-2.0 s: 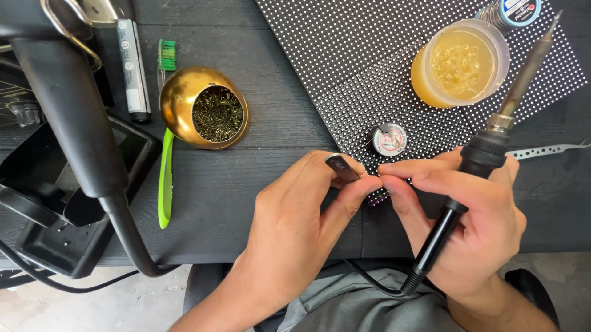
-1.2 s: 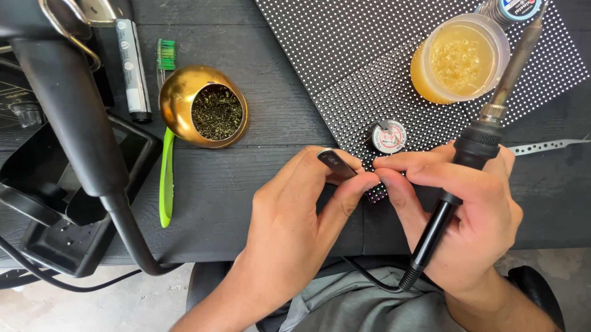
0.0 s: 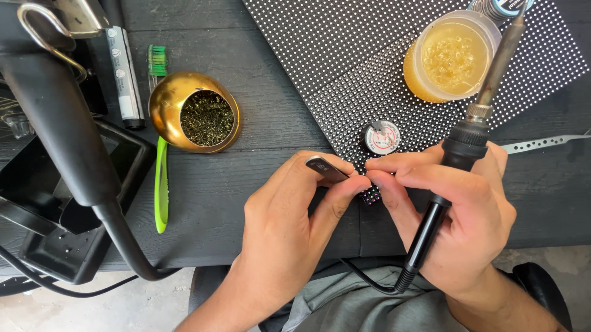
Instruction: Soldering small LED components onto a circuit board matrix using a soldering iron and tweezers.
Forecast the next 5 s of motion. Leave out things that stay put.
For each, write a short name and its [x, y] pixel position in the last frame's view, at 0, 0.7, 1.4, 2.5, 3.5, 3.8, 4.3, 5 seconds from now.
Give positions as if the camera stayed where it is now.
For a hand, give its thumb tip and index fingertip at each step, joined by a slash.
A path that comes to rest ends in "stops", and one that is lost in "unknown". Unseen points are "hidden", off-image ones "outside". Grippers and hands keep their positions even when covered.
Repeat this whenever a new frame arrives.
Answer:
black soldering iron: [462, 153] [461, 154] [494, 150] [511, 272] [471, 230] [469, 229] [471, 222] [468, 224]
black tweezers: [329, 170] [329, 171] [335, 172] [343, 170] [346, 175] stops
left hand: [361, 184]/[351, 177] [363, 183]/[352, 179] [367, 180]/[355, 175] [379, 169]/[369, 168] [383, 173]/[372, 169] stops
right hand: [386, 168]/[409, 176] [383, 172]/[408, 177] [432, 189]/[449, 150] [502, 275]/[482, 263] [484, 251]/[486, 230] [481, 247]/[480, 225] [490, 239]/[482, 219] [487, 245]/[479, 221]

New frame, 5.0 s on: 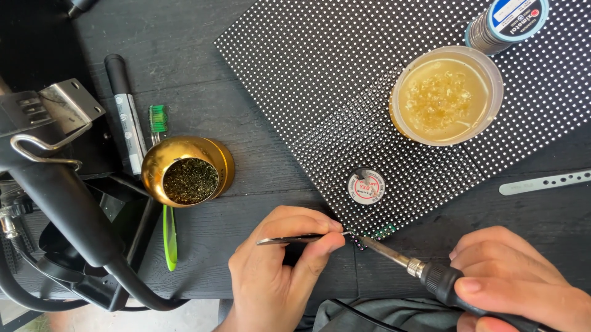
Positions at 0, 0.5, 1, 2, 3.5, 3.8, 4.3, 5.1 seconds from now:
black soldering iron: [448, 284] [451, 286] [456, 287] [462, 298] [455, 299] [455, 299] [452, 297] [449, 294]
right hand: [468, 312]/[458, 284] [467, 312]/[463, 289] [458, 309]/[473, 292] [456, 325]/[480, 307] [454, 323]/[470, 298] [454, 321]/[471, 299] [456, 310]/[469, 295] [467, 304]/[468, 294]

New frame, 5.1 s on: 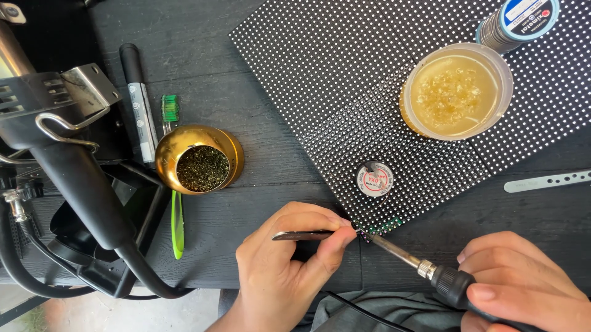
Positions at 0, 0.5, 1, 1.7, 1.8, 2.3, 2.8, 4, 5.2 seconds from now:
black soldering iron: [456, 287] [457, 287] [456, 287] [461, 290] [466, 294] outside outside outside [529, 322]
black tweezers: [311, 235] [311, 235] [311, 235] [310, 234] [308, 234] [295, 194] hidden hidden [267, 200]
blue spool of solder wire: [517, 21] [517, 21] [517, 21] [517, 21] [517, 21] [517, 21] [517, 21] outside [334, 294]
left hand: [348, 233]/[338, 228] [349, 233]/[336, 226] [347, 232]/[336, 227] [351, 235]/[337, 226] [348, 236]/[337, 227] [302, 255]/[279, 239] outside outside [363, 252]/[356, 269]
right hand: [474, 296]/[475, 286] [477, 302]/[476, 284] [477, 301]/[473, 283] [483, 305]/[477, 287] [496, 315]/[485, 291] outside outside outside outside/[566, 329]

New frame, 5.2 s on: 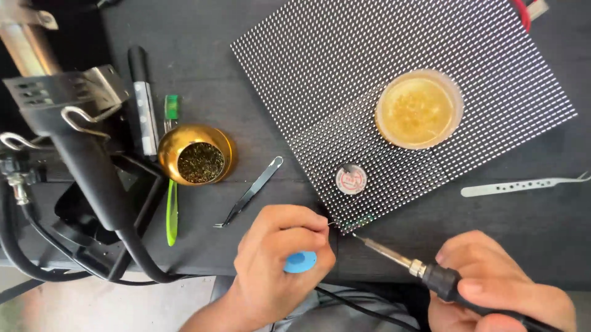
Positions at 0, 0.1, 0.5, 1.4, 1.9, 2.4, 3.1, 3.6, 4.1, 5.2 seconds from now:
black soldering iron: [448, 284] [443, 282] [439, 273] [421, 268] stops
blue spool of solder wire: [300, 259] [300, 259] [313, 258] [322, 252] [322, 252] [321, 252] [322, 252] [316, 252] [304, 244] [259, 223]
left hand: [328, 231]/[318, 241] [329, 230]/[315, 237] [337, 227]/[329, 238] [345, 217]/[337, 224] [345, 216]/[337, 224] [344, 216]/[336, 223] [343, 218]/[337, 224] [339, 216]/[332, 222] [337, 216]/[325, 221] [292, 206]/[249, 208]
right hand: [510, 326]/[475, 290] [504, 324]/[462, 288] [475, 277]/[449, 285] [436, 279]/[428, 274] [438, 278]/[426, 269] [433, 277]/[427, 279] [433, 279]/[427, 277] [434, 280]/[427, 278] [434, 281]/[427, 277] [420, 286]/[430, 267]

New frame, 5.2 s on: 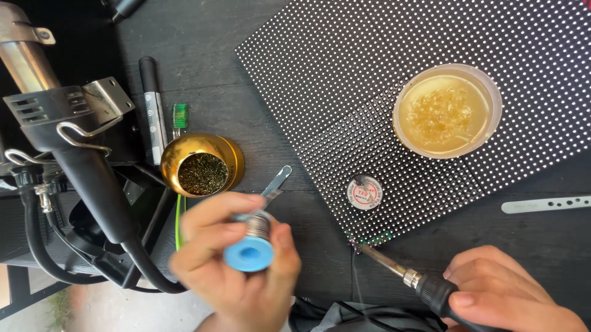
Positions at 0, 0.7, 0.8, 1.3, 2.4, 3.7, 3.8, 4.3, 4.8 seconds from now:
black soldering iron: [442, 296] [445, 304] [445, 303] [444, 301] [442, 302] [449, 309] stops
black tweezers: [267, 196] [267, 196] [267, 196] [231, 243] [266, 262] [287, 256] stops
blue spool of solder wire: [251, 243] [243, 177] [238, 174] stops
gold tip cleaner pot with brass wool: [202, 164] [191, 154] stops
left hand: [282, 229]/[230, 233] [249, 188]/[244, 160] [244, 195]/[240, 179] [245, 247]/[241, 210] [303, 271]/[305, 241] [325, 243]/[312, 240] stops
right hand: [440, 321]/[451, 300] outside/[454, 302] outside/[454, 302] [445, 326]/[452, 300] [461, 325]/[453, 309] [465, 325]/[462, 318] stops

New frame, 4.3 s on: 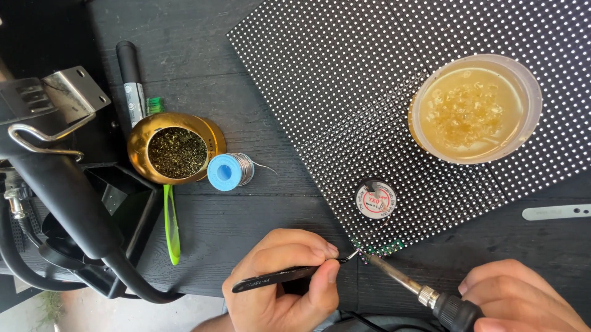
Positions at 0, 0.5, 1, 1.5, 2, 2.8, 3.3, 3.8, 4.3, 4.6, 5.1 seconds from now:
black soldering iron: [460, 314] [460, 313] [460, 313] [462, 314] [464, 314] [467, 316] [488, 315] outside outside outside outside
black tweezers: [290, 273] [289, 274] [287, 274] [287, 273] [288, 275] [289, 276] [274, 297] outside [80, 320] outside outside
gold tip cleaner pot with brass wool: [176, 148] [176, 148] [176, 148] [176, 148] [176, 148] [176, 148] [176, 148] [181, 141] [217, 124] [217, 134] [224, 135]
left hand: [336, 260]/[320, 257] [335, 261]/[319, 258] [334, 258]/[316, 257] [334, 258]/[316, 257] [334, 260]/[316, 259] [334, 259]/[319, 260] [315, 284]/[302, 278] outside [102, 310]/[94, 295] [104, 325]/outside [90, 325]/[78, 323]
right hand: [478, 331]/[475, 326] [479, 330]/[475, 327] [480, 330]/[475, 324] [481, 331]/[475, 328] [484, 329]/[480, 331] outside [512, 328]/outside outside outside outside outside

